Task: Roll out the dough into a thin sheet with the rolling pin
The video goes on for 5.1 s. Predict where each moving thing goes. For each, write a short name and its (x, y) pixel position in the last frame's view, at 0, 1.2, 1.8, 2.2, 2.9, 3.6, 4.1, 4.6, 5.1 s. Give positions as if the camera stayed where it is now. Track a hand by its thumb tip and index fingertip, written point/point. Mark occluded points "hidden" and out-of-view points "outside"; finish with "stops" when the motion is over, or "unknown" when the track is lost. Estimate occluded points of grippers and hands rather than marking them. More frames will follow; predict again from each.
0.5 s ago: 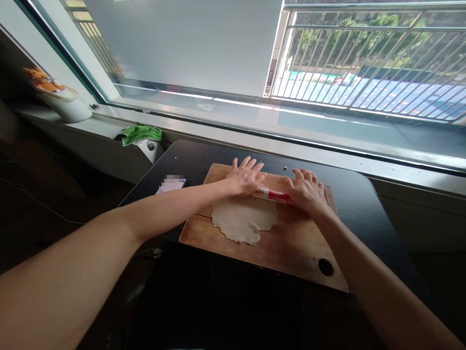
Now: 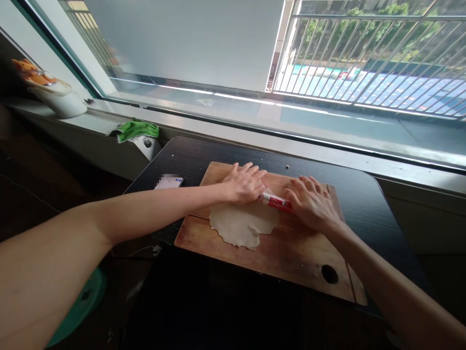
wooden rolling pin with red label: (287, 205) (287, 192) (290, 185) (290, 181) (289, 193) (288, 188) (286, 199) (288, 195) (284, 204)
left hand: (267, 180)/(267, 170) (265, 159)/(265, 150) (264, 170)/(263, 168) (265, 163)/(262, 157) (267, 168)/(267, 160) (265, 165)/(264, 156) (262, 174)/(265, 167) (261, 173)/(265, 164) (250, 200)/(254, 181)
right hand: (288, 186)/(288, 178) (295, 168)/(298, 164) (297, 166)/(301, 163) (291, 169)/(293, 166) (286, 175)/(284, 170) (285, 174)/(287, 168) (279, 184)/(278, 176) (278, 182)/(279, 174) (282, 194)/(282, 185)

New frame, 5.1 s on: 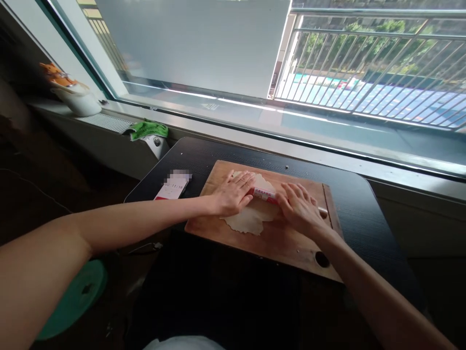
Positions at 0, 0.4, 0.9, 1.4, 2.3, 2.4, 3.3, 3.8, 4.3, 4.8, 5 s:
wooden rolling pin with red label: (282, 200) (282, 199) (283, 203) (285, 209) (286, 208) (288, 198) (288, 195) (286, 191) (283, 193) (282, 191) (286, 181)
left hand: (252, 195)/(256, 179) (267, 175)/(267, 167) (265, 176)/(263, 166) (266, 188)/(268, 176) (267, 188)/(270, 175) (268, 178)/(271, 165) (267, 170)/(267, 158) (266, 157)/(265, 150) (258, 172)/(257, 172) (260, 171)/(260, 165) (263, 156)/(259, 151)
right hand: (281, 190)/(280, 183) (287, 186)/(291, 177) (288, 184)/(293, 176) (288, 192)/(290, 181) (286, 190)/(289, 179) (289, 180)/(295, 170) (290, 175)/(295, 166) (290, 173)/(294, 169) (282, 175)/(283, 170) (280, 175)/(280, 173) (287, 161)/(292, 158)

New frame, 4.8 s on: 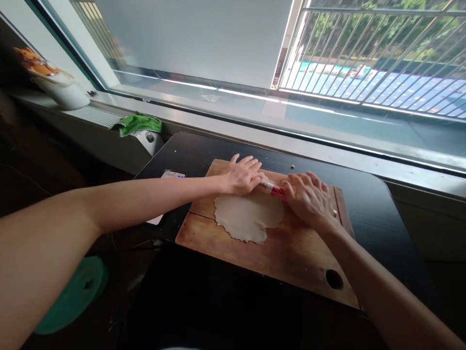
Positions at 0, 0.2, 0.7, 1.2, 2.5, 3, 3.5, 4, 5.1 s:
wooden rolling pin with red label: (287, 195) (291, 183) (289, 185) (286, 191) (317, 199) (319, 199) (317, 201) (283, 204) (281, 209)
left hand: (262, 173)/(263, 165) (266, 155)/(261, 149) (265, 159)/(262, 154) (265, 166)/(264, 160) (249, 176)/(243, 170) (220, 196)/(226, 182) (264, 223)/(270, 209) (233, 159)/(235, 167) (267, 181)/(261, 169)
right hand: (285, 178)/(284, 174) (292, 161)/(298, 157) (288, 166)/(293, 162) (283, 172)/(286, 167) (336, 196)/(332, 202) (336, 198)/(331, 201) (335, 199)/(330, 201) (300, 195)/(299, 204) unknown

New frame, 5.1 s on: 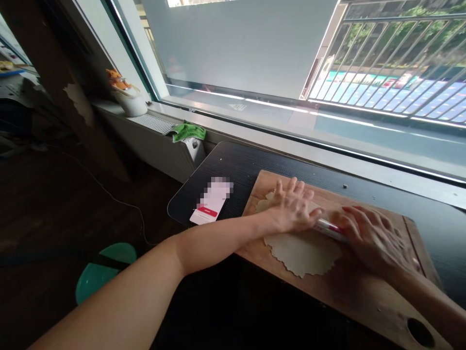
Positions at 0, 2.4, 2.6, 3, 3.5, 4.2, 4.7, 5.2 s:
wooden rolling pin with red label: (341, 232) (343, 211) (347, 220) (348, 219) (341, 208) stops
left hand: (324, 199)/(311, 185) (322, 178)/(313, 170) (327, 188)/(315, 177) (325, 187)/(313, 178) (313, 180)/(313, 171) (208, 180)/(221, 175) (188, 185)/(200, 185) (182, 207)/(201, 204)

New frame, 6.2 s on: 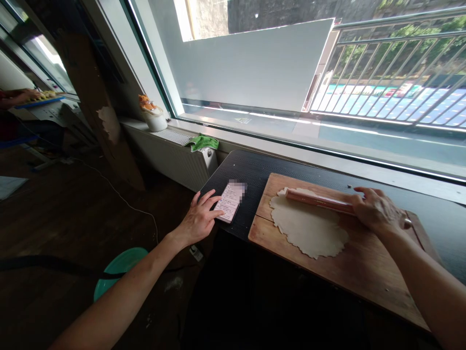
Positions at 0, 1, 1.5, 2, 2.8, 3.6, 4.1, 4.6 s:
wooden rolling pin with red label: (344, 207) (347, 206) (346, 206) (345, 210) (342, 202) (343, 208) (386, 222) (386, 224)
flat sheet of dough: (307, 224) (307, 224) (307, 224) (307, 224) (307, 224) (307, 224) (319, 236) (325, 224)
left hand: (209, 214)/(225, 213) (321, 180)/(310, 175) (318, 182)/(310, 174) (318, 184)/(316, 172) (317, 171)/(313, 162) (277, 180)/(279, 180) (292, 205)/(290, 203) (302, 197)/(300, 197)
right hand: (353, 189)/(354, 188) (340, 181)/(344, 175) (343, 185)/(350, 179) (341, 190)/(341, 183) (348, 177)/(352, 170) (376, 204)/(370, 214) (432, 224)/(415, 236) (430, 229)/(411, 238)

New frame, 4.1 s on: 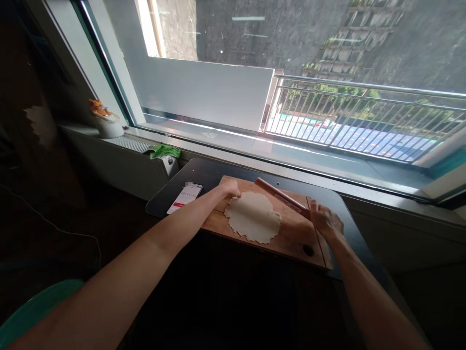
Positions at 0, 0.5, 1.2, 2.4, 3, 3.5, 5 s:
wooden rolling pin with red label: (296, 204) (295, 205) (262, 202) (269, 195) (266, 199) (266, 203) (271, 195)
flat sheet of dough: (253, 217) (257, 208) (250, 209) stops
left hand: (238, 199)/(236, 197) (244, 191)/(244, 192) (253, 194)/(251, 185) (257, 173)/(254, 165) (255, 182)/(253, 177) (256, 186)/(257, 181) (254, 178)/(254, 171)
right hand: (313, 200)/(311, 211) (312, 203)/(309, 213) (270, 196)/(271, 189) (275, 176)/(280, 174) (271, 186)/(273, 183) (270, 193)/(270, 188) (274, 183)/(277, 179)

